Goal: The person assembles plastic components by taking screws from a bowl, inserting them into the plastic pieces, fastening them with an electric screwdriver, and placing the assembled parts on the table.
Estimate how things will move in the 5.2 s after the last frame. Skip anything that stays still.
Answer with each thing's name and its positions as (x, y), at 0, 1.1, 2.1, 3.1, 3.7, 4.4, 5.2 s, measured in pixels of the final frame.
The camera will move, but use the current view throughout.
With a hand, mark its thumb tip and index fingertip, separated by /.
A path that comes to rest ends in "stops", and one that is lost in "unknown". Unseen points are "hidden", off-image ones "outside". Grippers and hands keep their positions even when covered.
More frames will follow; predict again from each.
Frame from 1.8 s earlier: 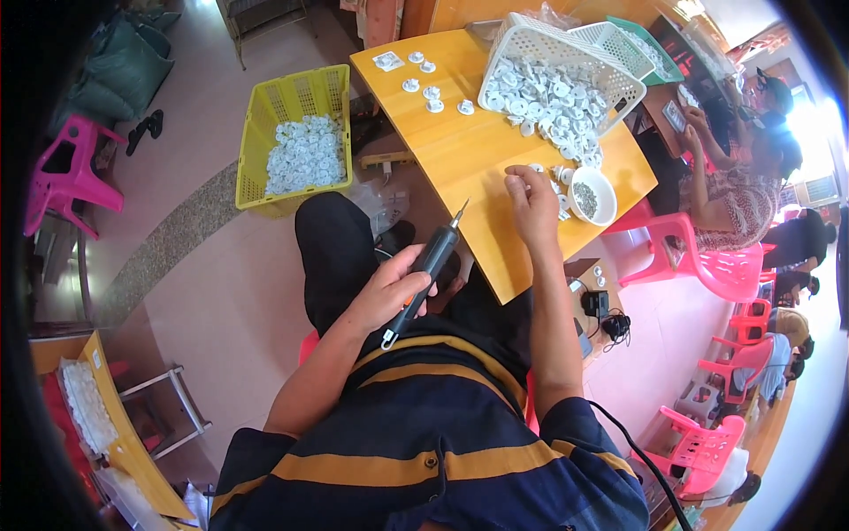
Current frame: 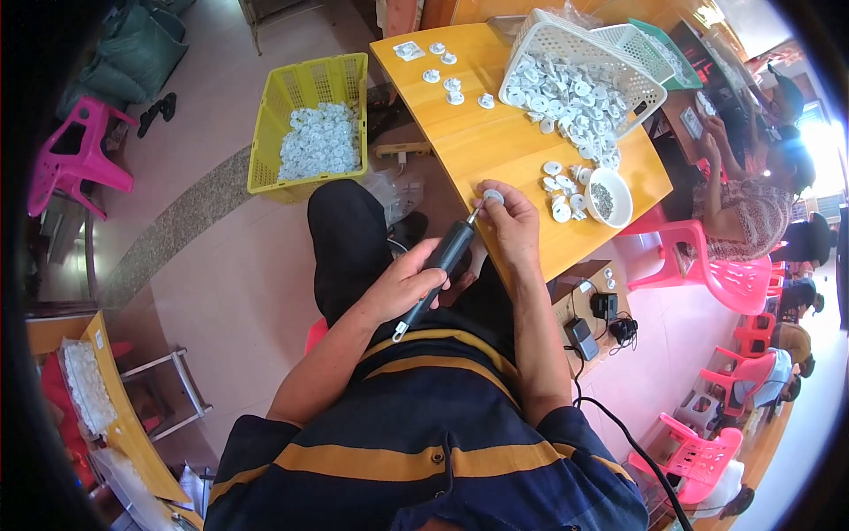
round white plastic piece: (492, 198) (489, 205) (488, 207) (489, 204) (483, 128) (479, 105) (479, 105)
right hand: (488, 196)/(482, 184) (486, 205)/(477, 194) (484, 206)/(475, 197) (486, 207)/(480, 192) (493, 151)/(485, 136) (475, 170)/(464, 140) outside

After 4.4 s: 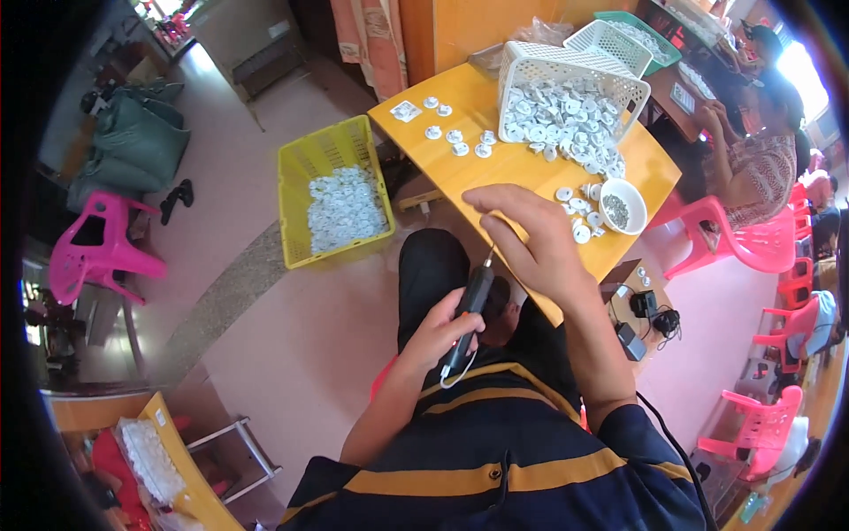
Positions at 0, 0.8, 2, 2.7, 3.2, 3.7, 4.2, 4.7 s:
black electric screwdriver: (468, 316) (473, 308) (477, 314) (479, 311) (481, 313) (477, 313) (482, 319) (497, 327)
left hand: (481, 319)/(485, 295) (486, 309)/(486, 302) (487, 318)/(490, 296) (489, 318)/(492, 298) (490, 318)/(494, 296) (483, 317)/(489, 297) (492, 324)/(499, 296) (503, 331)/(512, 307)
right hand: (495, 228)/(480, 205) outside (610, 202)/(612, 198) (612, 203)/(614, 197) (612, 200)/(615, 195) (605, 191)/(609, 189) (569, 224)/(569, 220) (556, 253)/(554, 246)

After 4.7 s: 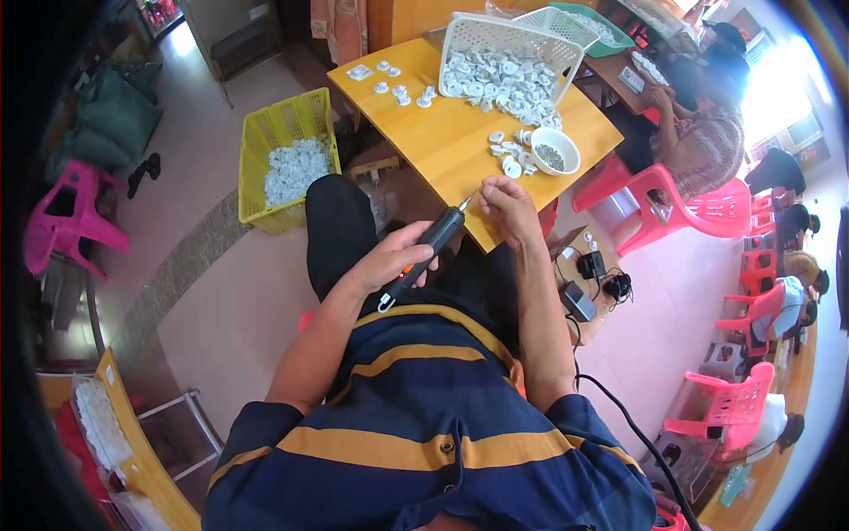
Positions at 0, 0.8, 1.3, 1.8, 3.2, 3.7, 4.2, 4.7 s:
round white plastic piece: (512, 167) (512, 167) (512, 167) (512, 167) (476, 189) stops

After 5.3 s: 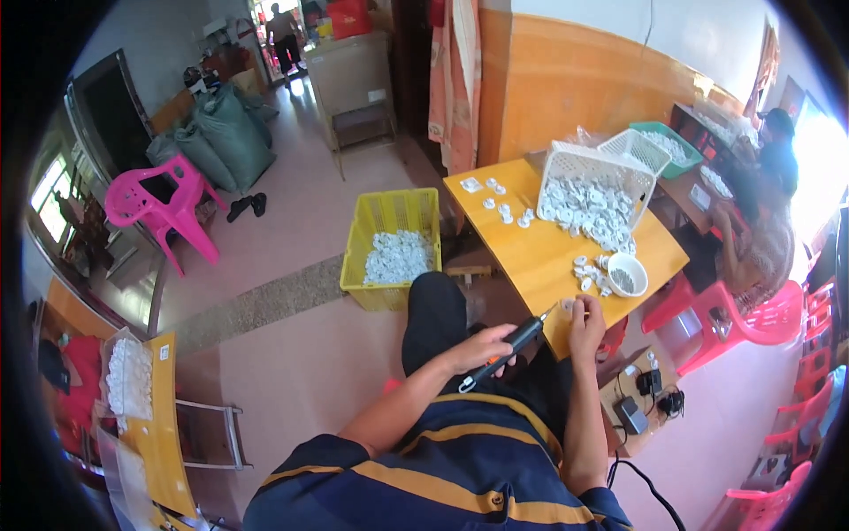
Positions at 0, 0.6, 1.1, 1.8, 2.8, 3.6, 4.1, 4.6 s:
right hand: (579, 301)/(579, 297) (574, 300)/(565, 299) (560, 295)/(555, 299) (558, 296)/(557, 295) (580, 297)/(583, 292) (555, 300)/(557, 293) stops

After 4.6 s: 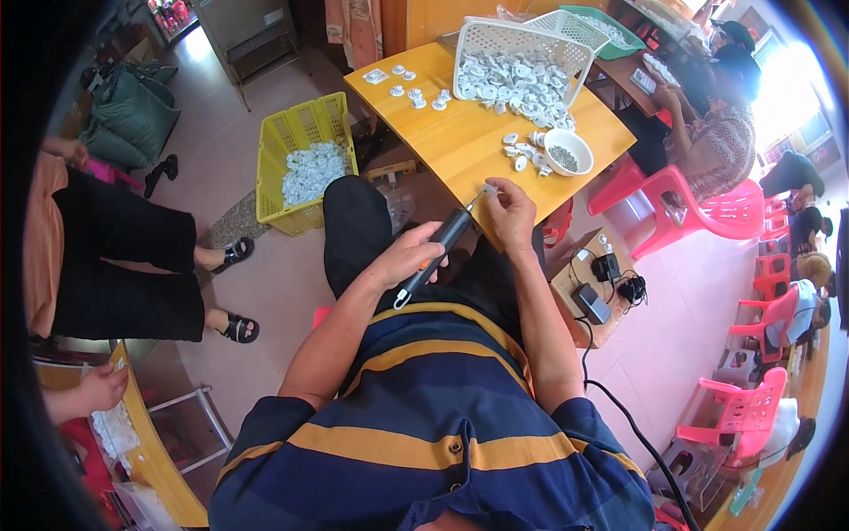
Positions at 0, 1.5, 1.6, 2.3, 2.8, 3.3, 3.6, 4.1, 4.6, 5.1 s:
black electric screwdriver: (436, 252) (435, 254) (435, 255) (436, 255) (436, 255) (437, 255) (441, 259) (427, 243) (416, 237) (417, 238)
round white plastic piece: (490, 190) (484, 192) (483, 191) (483, 193) (484, 193) (486, 194) (487, 188) (474, 149) (421, 97) (421, 97)
left hand: (440, 249)/(453, 235) (441, 247)/(451, 240) (441, 247)/(450, 239) (442, 248)/(452, 238) (445, 247)/(453, 236) (444, 250)/(453, 237) (446, 250)/(457, 239) (430, 240)/(442, 228) (422, 235)/(429, 227) (423, 238)/(430, 226)
right hand: (488, 192)/(490, 184) (487, 196)/(486, 186) (486, 195)/(485, 186) (485, 197)/(485, 187) (485, 197)/(483, 187) (484, 196)/(483, 187) (486, 197)/(485, 189) (483, 173)/(484, 165) (457, 136)/(459, 121) (540, 150)/(541, 143)

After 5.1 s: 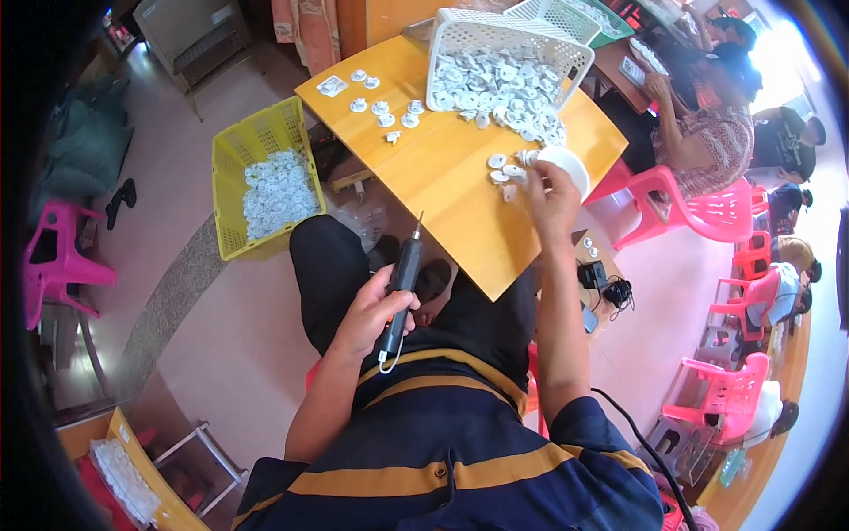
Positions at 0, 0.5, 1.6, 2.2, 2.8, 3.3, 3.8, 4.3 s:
black electric screwdriver: (401, 292) (401, 293) (411, 296) stops
round white plastic piece: (508, 192) (508, 192) (508, 192) (508, 192) (508, 192) (510, 190) (500, 191) (469, 207)
left hand: (407, 295)/(413, 275) (409, 295)/(413, 274) (422, 306)/(425, 276) (427, 310)/(432, 275) (427, 310)/(433, 276) (420, 303)/(425, 270) stops
right hand: (531, 173)/(533, 165) (544, 172)/(546, 170) (485, 201)/(493, 202) (463, 214)/(467, 209) (458, 220)/(461, 216) (511, 193)/(515, 180) (503, 197)/(505, 183) (467, 207)/(466, 198)

